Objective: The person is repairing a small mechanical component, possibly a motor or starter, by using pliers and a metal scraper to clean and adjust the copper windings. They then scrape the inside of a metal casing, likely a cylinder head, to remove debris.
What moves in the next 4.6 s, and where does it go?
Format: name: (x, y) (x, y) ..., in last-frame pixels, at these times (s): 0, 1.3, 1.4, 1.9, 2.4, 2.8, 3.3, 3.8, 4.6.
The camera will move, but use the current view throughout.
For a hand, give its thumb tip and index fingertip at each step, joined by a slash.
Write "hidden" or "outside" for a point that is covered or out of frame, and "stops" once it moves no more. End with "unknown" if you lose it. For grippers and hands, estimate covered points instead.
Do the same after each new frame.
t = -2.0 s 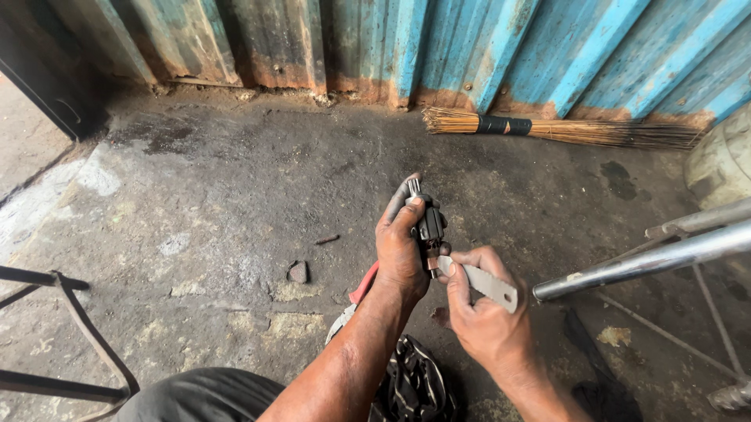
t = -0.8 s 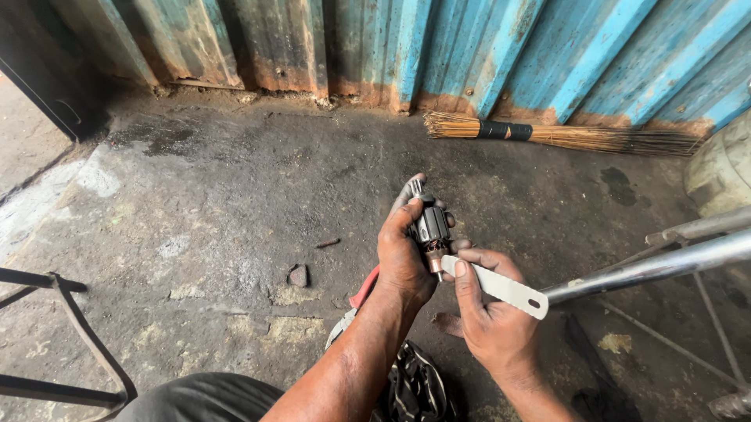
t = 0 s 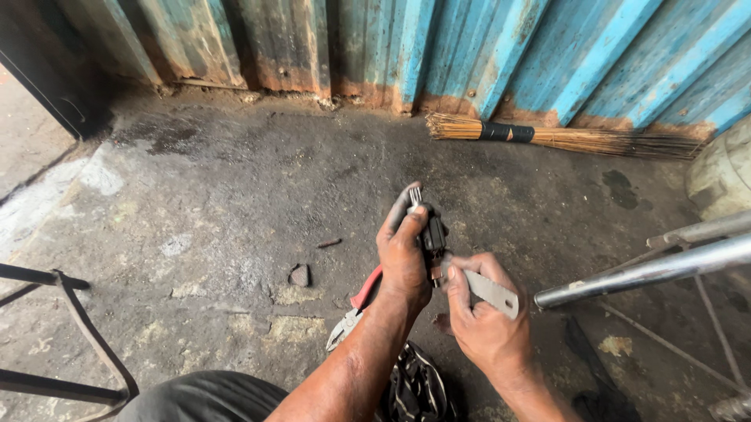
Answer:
motor armature with copper commutator: (431, 234) (431, 228) (430, 228) (427, 229) (402, 219) (418, 226) (416, 226) (430, 231) (420, 233)
flat metal scraper blade: (483, 287) (494, 282) (491, 285) (488, 287) (497, 299) (492, 283) (481, 284) (481, 287) (477, 296)
left hand: (421, 207)/(419, 179) (418, 216)/(415, 178) (416, 216)/(414, 178) (416, 217)/(412, 179) (388, 205)/(390, 164) (401, 213)/(404, 175) (402, 214)/(402, 176) (415, 217)/(415, 183) (408, 220)/(407, 186)
right hand: (453, 276)/(456, 274) (460, 268)/(465, 257) (457, 270)/(463, 257) (454, 272)/(461, 262) (462, 299)/(469, 295) (463, 267)/(462, 254) (454, 272)/(451, 260) (456, 270)/(458, 265) (453, 274)/(458, 270)

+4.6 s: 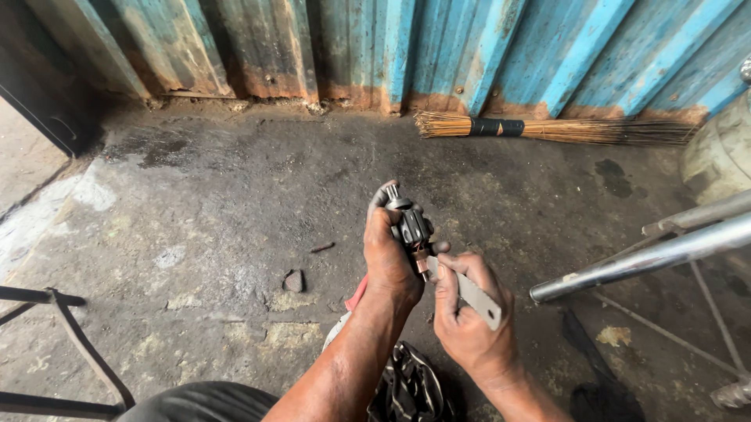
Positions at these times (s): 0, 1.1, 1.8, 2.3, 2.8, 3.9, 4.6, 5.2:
flat metal scraper blade: (467, 290) (466, 291) (503, 255) (479, 274) (474, 272) (466, 288) (459, 297) (480, 273)
right hand: (444, 269)/(448, 264) (443, 269)/(447, 265) (489, 240)/(474, 241) (446, 266)/(446, 249) (436, 267)/(443, 252) (433, 269)/(440, 274) (423, 287)/(430, 292) (445, 266)/(448, 249)

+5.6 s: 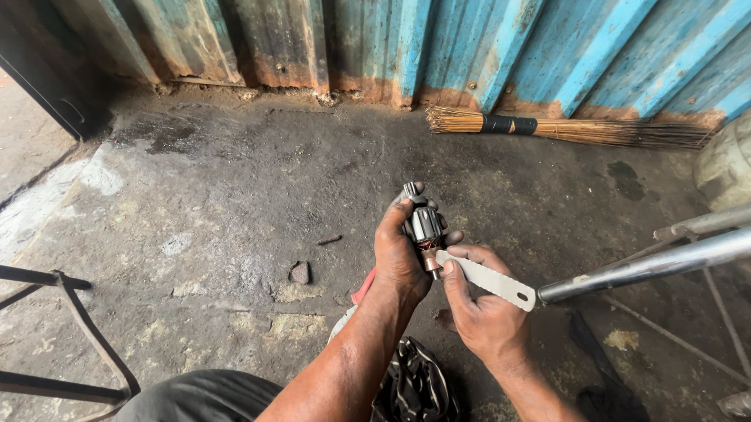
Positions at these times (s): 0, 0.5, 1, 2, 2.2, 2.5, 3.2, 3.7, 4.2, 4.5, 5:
flat metal scraper blade: (487, 279) (482, 289) (483, 280) (477, 282) (476, 279) (464, 293) (503, 257) (488, 277) (486, 285) (483, 285) (473, 296)
left hand: (406, 203)/(421, 188) (414, 204)/(428, 194) (405, 202)/(422, 190) (406, 205)/(420, 195) (410, 206)/(423, 198) (403, 202)/(418, 192) (414, 193)/(430, 184) (413, 199)/(428, 187) (419, 204)/(435, 200) (415, 200)/(432, 196) (409, 202)/(426, 197)
right hand: (448, 266)/(452, 254) (449, 262)/(457, 251) (448, 265)/(452, 256) (439, 268)/(444, 264) (440, 264)/(444, 258) (427, 285)/(432, 284) (470, 257)/(463, 245) (449, 263)/(458, 251) (449, 268)/(459, 265) (445, 271)/(456, 269) (437, 272)/(449, 273)

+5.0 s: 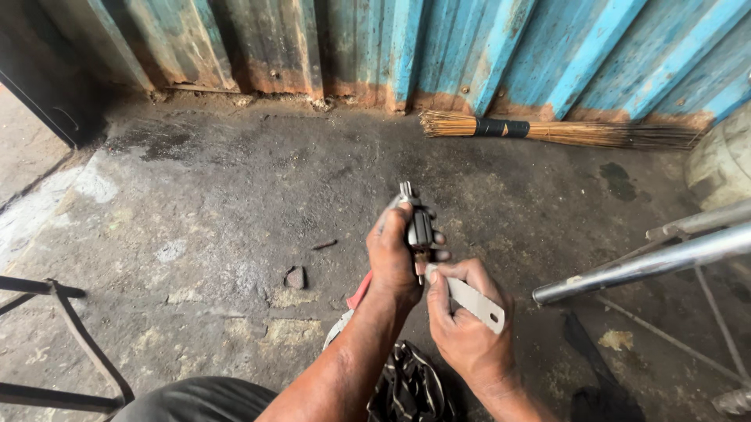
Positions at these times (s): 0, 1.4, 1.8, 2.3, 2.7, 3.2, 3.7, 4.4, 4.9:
flat metal scraper blade: (467, 298) (474, 292) (480, 283) (468, 299) (475, 285) (494, 268) (476, 281) (480, 281) (495, 275)
left hand: (403, 205)/(420, 200) (406, 204)/(422, 203) (405, 205)/(423, 205) (406, 210)/(422, 211) (400, 202)/(419, 204) (393, 203)/(419, 195) (386, 201)/(413, 188) (393, 197)/(426, 188) (394, 198)/(426, 191)
right hand: (431, 275)/(443, 276) (436, 273)/(444, 271) (440, 270)/(450, 264) (438, 268)/(452, 270) (433, 277)/(444, 282) (472, 260)/(456, 255) (451, 265)/(446, 257) (452, 266)/(447, 254) (469, 260)/(457, 250)

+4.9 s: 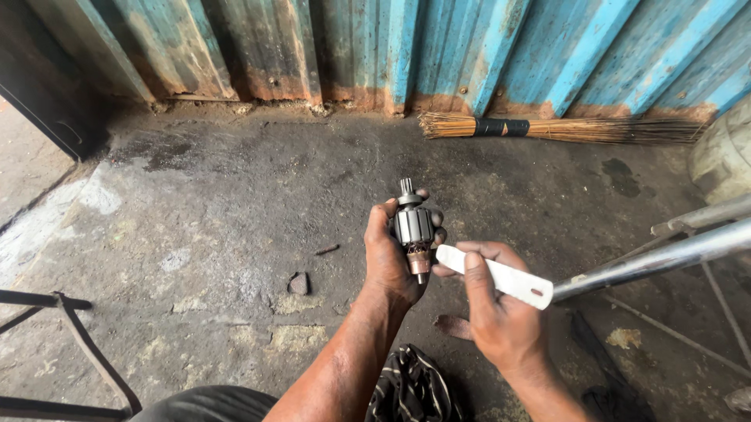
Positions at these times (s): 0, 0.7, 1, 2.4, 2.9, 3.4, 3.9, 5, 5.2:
flat metal scraper blade: (495, 275) (465, 280) (465, 280) (469, 282) (466, 286) (459, 296) (471, 277) (467, 276) (467, 270)
left hand: (392, 200)/(424, 192) (394, 204)/(418, 198) (394, 204)/(419, 198) (392, 207)/(419, 202) (393, 206)/(421, 200) (392, 207)/(420, 201) (399, 200)/(428, 196) (412, 208)/(417, 208) (412, 209)/(418, 210)
right hand: (468, 261)/(456, 251) (447, 266)/(445, 257) (441, 265)/(442, 259) (444, 270)/(444, 267) (443, 268)/(446, 262) stops

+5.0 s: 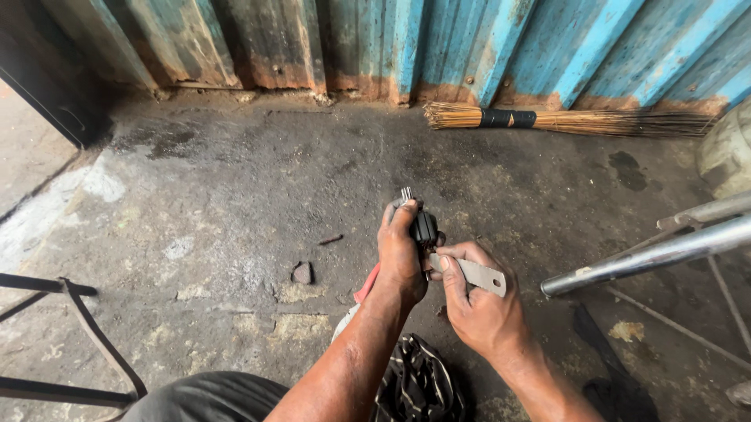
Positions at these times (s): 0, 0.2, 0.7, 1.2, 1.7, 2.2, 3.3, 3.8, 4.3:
motor armature with copper commutator: (422, 230) (423, 229) (419, 227) (403, 221) (394, 231) (393, 231) (431, 237) (454, 291) (450, 265)
flat metal scraper blade: (468, 272) (469, 265) (478, 280) (456, 343) stops
dark striped rag: (415, 379) (415, 379) (415, 379) (415, 379) (415, 379) (459, 253) (479, 229) (500, 333) (483, 261)
left hand: (411, 202)/(417, 202) (411, 203)/(417, 204) (404, 204)/(411, 202) (382, 197)/(399, 194) (383, 219)/(382, 210) (407, 223)/(394, 225) (433, 207)/(430, 203) (449, 243)/(480, 223) (438, 231)/(445, 220)
right hand: (445, 258)/(439, 255) (444, 258)/(440, 259) (448, 266)/(448, 261) (456, 329)/(478, 275) (464, 341)/(474, 296) (472, 258)/(469, 254) (446, 278)/(475, 228) (453, 341)/(446, 325) (467, 321)/(470, 289)

